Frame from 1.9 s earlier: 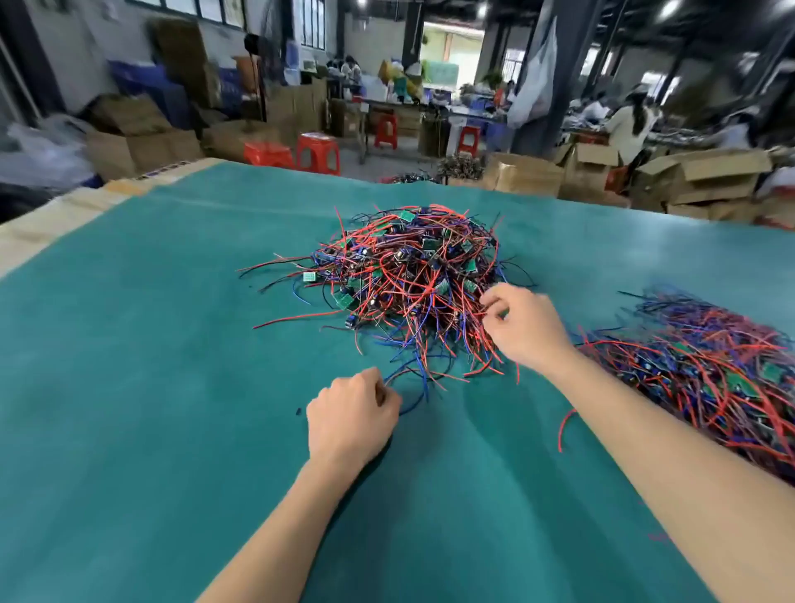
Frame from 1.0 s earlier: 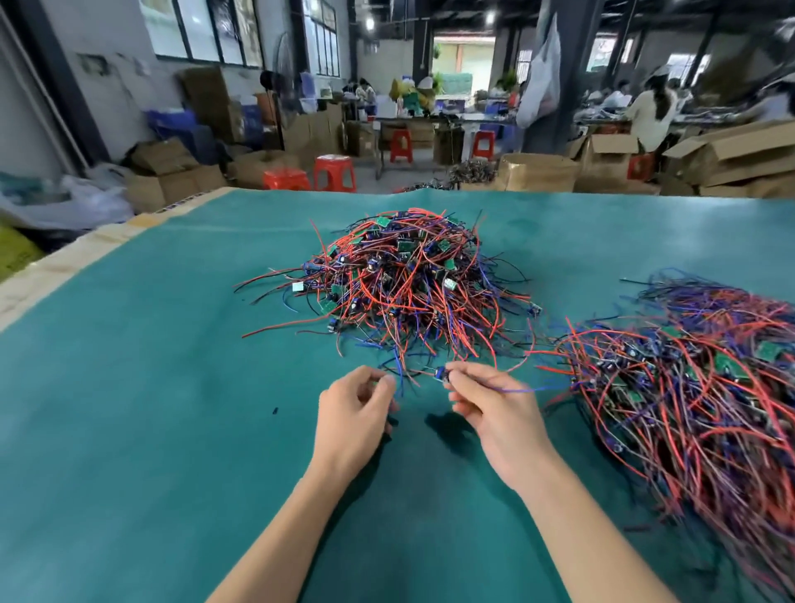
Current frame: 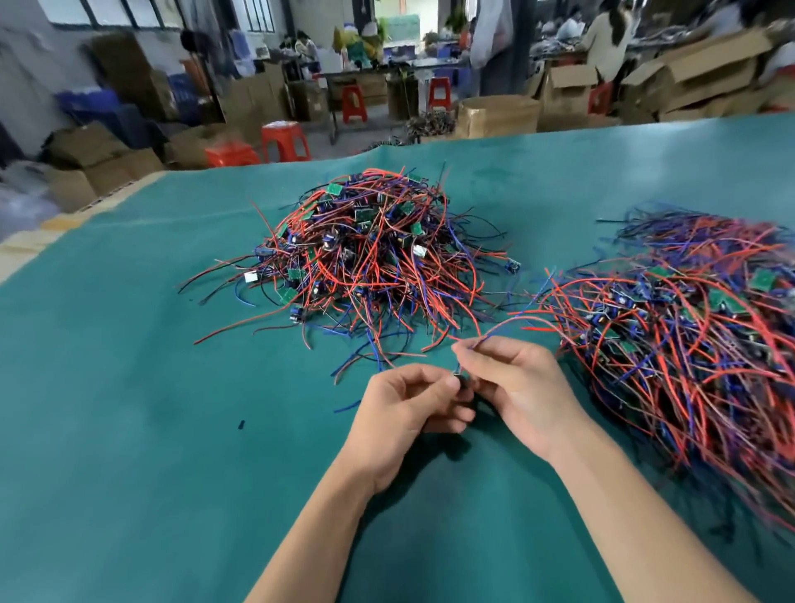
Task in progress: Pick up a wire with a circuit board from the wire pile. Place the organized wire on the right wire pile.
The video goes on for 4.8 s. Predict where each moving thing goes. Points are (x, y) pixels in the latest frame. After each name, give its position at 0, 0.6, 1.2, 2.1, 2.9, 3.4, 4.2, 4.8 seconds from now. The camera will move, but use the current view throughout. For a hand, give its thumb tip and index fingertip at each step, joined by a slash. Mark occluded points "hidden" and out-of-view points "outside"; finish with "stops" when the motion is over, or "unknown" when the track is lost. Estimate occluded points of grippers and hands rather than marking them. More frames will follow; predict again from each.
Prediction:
small circuit board with wires: (461, 382) (458, 390) (444, 366) (336, 271) (191, 450) (226, 458) hidden hidden
left hand: (458, 384)/(465, 390) (457, 384)/(466, 403) (444, 382)/(437, 366) (457, 411)/(466, 413) (399, 373)/(408, 362) (415, 378)/(423, 373) (405, 374)/(418, 373) (411, 373)/(423, 364)
right hand: (460, 357)/(454, 354) (567, 307)/(548, 321) (444, 376)/(449, 365) (313, 269)/(327, 265) (452, 298)/(446, 295) (254, 439)/(224, 461) (435, 297)/(444, 303) (493, 330)/(507, 348)

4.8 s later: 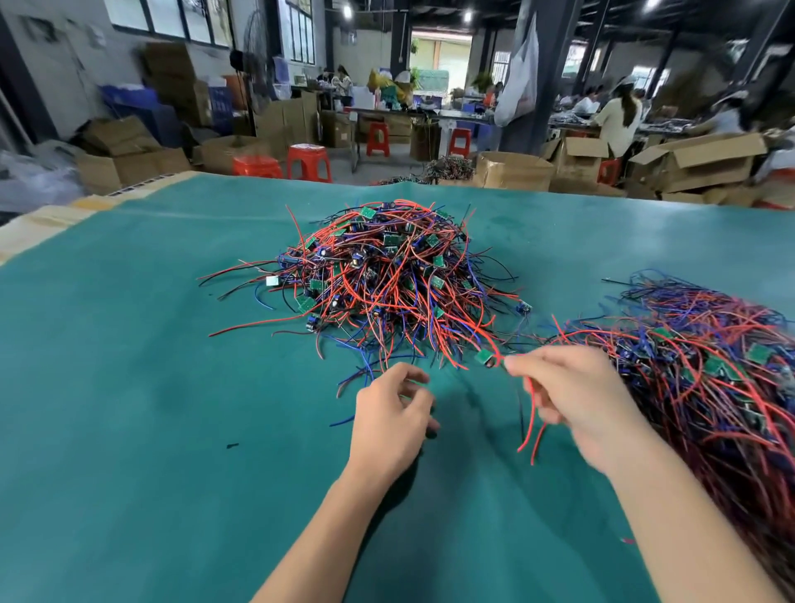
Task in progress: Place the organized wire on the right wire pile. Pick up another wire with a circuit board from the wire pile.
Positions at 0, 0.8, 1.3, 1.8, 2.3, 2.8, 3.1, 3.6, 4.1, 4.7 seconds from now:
small circuit board with wires: (486, 358) (460, 428) (483, 420) (488, 433) (485, 435) (455, 404) (487, 403) (589, 336) (216, 422) (216, 422)
left hand: (420, 396)/(432, 389) (489, 449)/(466, 428) (482, 437)/(485, 442) (503, 442)/(507, 455) (486, 439)/(501, 458) (452, 413)/(470, 413) (480, 417)/(483, 440) (479, 436)/(486, 448) (442, 416)/(461, 421) (440, 418)/(460, 414)
right hand: (505, 365)/(517, 384) (472, 416)/(465, 420) (491, 399)/(492, 397) (492, 417)/(481, 401) (519, 390)/(534, 391) (508, 384)/(502, 391) (468, 408)/(471, 409) (582, 309)/(579, 322) (391, 327)/(374, 325) (441, 327)/(436, 315)

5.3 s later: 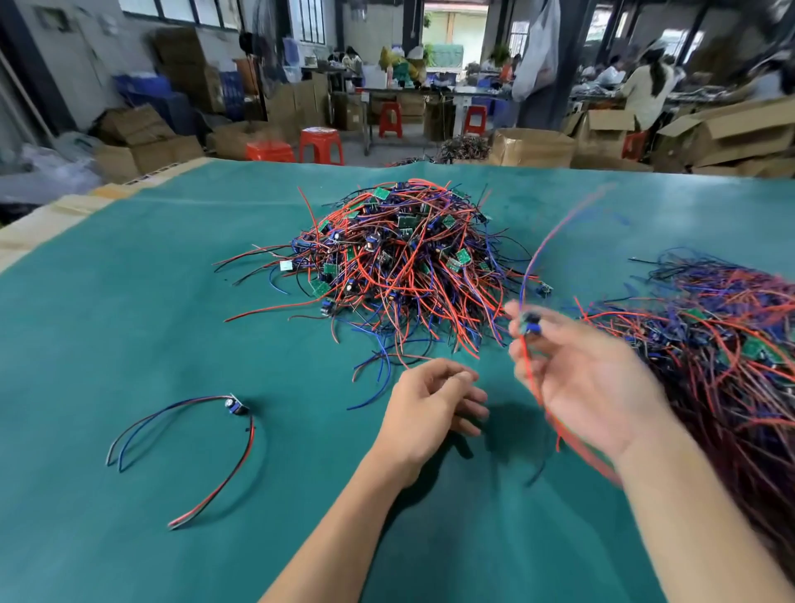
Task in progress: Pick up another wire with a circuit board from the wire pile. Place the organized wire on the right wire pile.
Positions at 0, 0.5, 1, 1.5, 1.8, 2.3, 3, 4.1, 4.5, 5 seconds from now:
small circuit board with wires: (530, 324) (481, 377) (498, 399) (482, 379) (481, 364) (575, 330) (243, 420) stops
small circuit board with wires: hidden hidden hidden hidden hidden hidden hidden (452, 349) (482, 379) (490, 378)
left hand: (465, 378)/(477, 383) (476, 383)/(484, 402) (492, 398)/(495, 423) (476, 383)/(485, 403) (471, 379)/(482, 397) (500, 408)/(511, 432) (474, 412)/(484, 409) (453, 364)/(465, 370) (490, 400)/(479, 391) (500, 391)/(488, 416)
right hand: (538, 333)/(510, 314) (489, 377)/(476, 369) (537, 340)/(538, 353) (634, 328)/(614, 339) (471, 366)/(468, 366) (580, 312)/(567, 337) (306, 307)/(321, 315) (448, 411)/(455, 425) (484, 361)/(487, 365) (496, 370)/(486, 362)

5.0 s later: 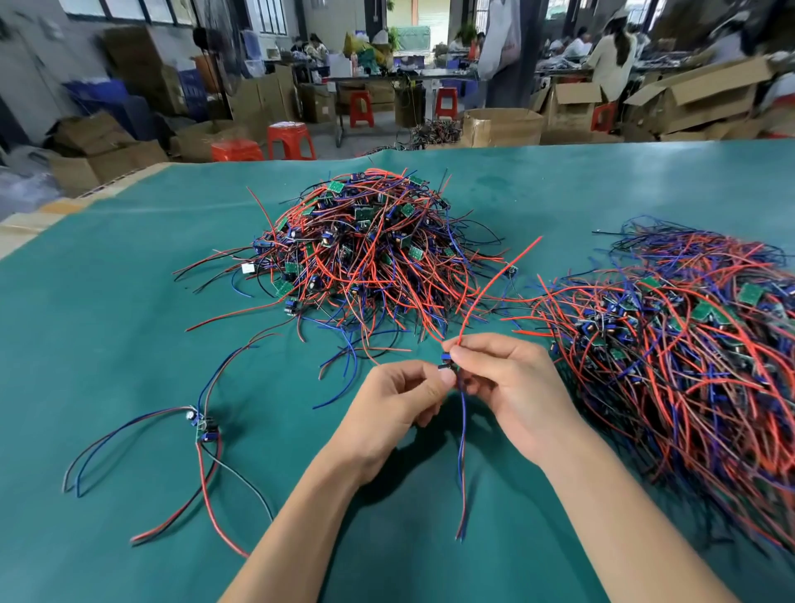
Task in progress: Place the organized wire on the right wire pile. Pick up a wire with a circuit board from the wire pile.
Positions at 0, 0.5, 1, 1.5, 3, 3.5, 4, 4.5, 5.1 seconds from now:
small circuit board with wires: (448, 364) (452, 370) (443, 353) (542, 285) hidden hidden hidden hidden hidden
small circuit board with wires: hidden hidden hidden hidden (460, 267) (432, 366) (448, 379) (456, 397) (437, 366)
left hand: (457, 376)/(449, 401) (461, 392)/(448, 408) (450, 370)/(454, 391) (460, 393)/(468, 411) (426, 370)/(436, 362) (444, 376)/(437, 361) (461, 397)/(448, 380) (462, 419)/(454, 398) (436, 376)/(427, 359)
right hand: (452, 356)/(444, 349) (488, 327)/(490, 332) (429, 356)/(427, 357) (526, 276)/(525, 278) (457, 281)/(458, 269) (433, 369)/(438, 363) (447, 365)/(452, 374) (564, 310)/(558, 309) (432, 372)/(428, 361)

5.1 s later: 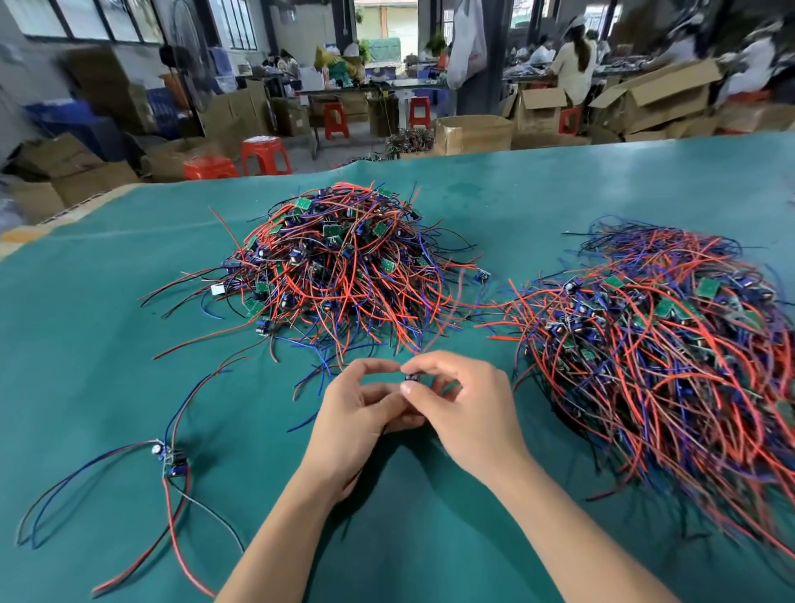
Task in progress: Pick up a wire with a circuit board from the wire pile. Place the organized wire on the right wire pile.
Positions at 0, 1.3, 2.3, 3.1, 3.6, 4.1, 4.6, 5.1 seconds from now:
small circuit board with wires: hidden (388, 262) (411, 366) (411, 365) (402, 374) (414, 386) (423, 381) (437, 390)
left hand: (410, 389)/(402, 372) (413, 401)/(428, 398) (387, 359)/(416, 359) (404, 369)/(412, 354) (397, 374)/(403, 363) (418, 402)/(402, 367) (425, 399)/(422, 390) (435, 409)/(435, 402)
right hand: (406, 385)/(401, 374) (396, 269)/(382, 251) (412, 384)/(405, 368) (429, 367)/(403, 353) (415, 380)/(418, 362) (412, 375)/(409, 372) (431, 363)/(431, 359) (520, 315)/(524, 312)

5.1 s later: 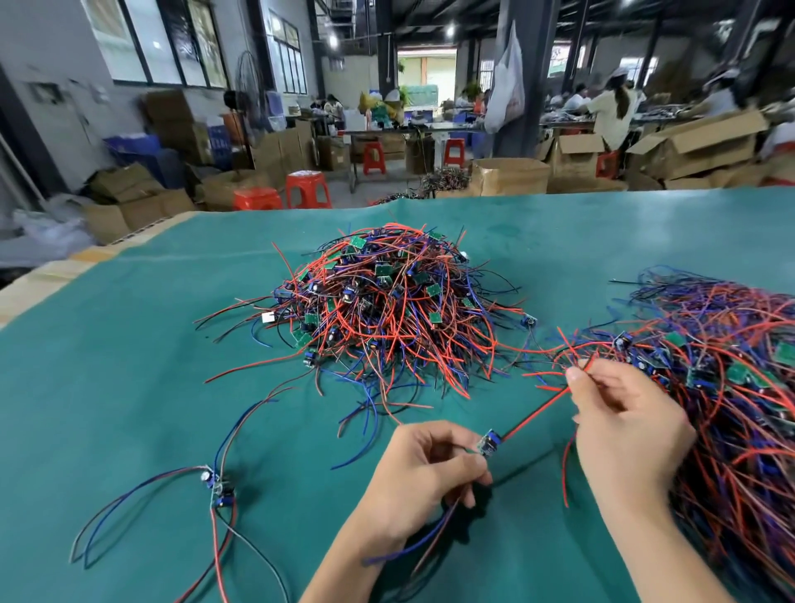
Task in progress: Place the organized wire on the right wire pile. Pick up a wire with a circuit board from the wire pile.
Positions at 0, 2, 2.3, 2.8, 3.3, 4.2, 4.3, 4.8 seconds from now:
small circuit board with wires: (488, 443) (175, 472) stops
small circuit board with wires: hidden hidden hidden (411, 394) (451, 449) (435, 445) (434, 443) (477, 425)
left hand: (488, 464)/(486, 455) (455, 454)/(457, 448) (460, 461)/(474, 444) (409, 394)/(440, 405) (448, 434)/(463, 465) (452, 419)/(482, 467) (448, 412)/(483, 462) (464, 424)/(485, 446)
right hand: (576, 369)/(581, 366) (382, 389)/(379, 377) (426, 357)/(425, 361) (450, 475)/(456, 473) (456, 433)/(437, 419) (606, 367)/(609, 380) (516, 387)/(516, 401) (483, 406)/(483, 402)

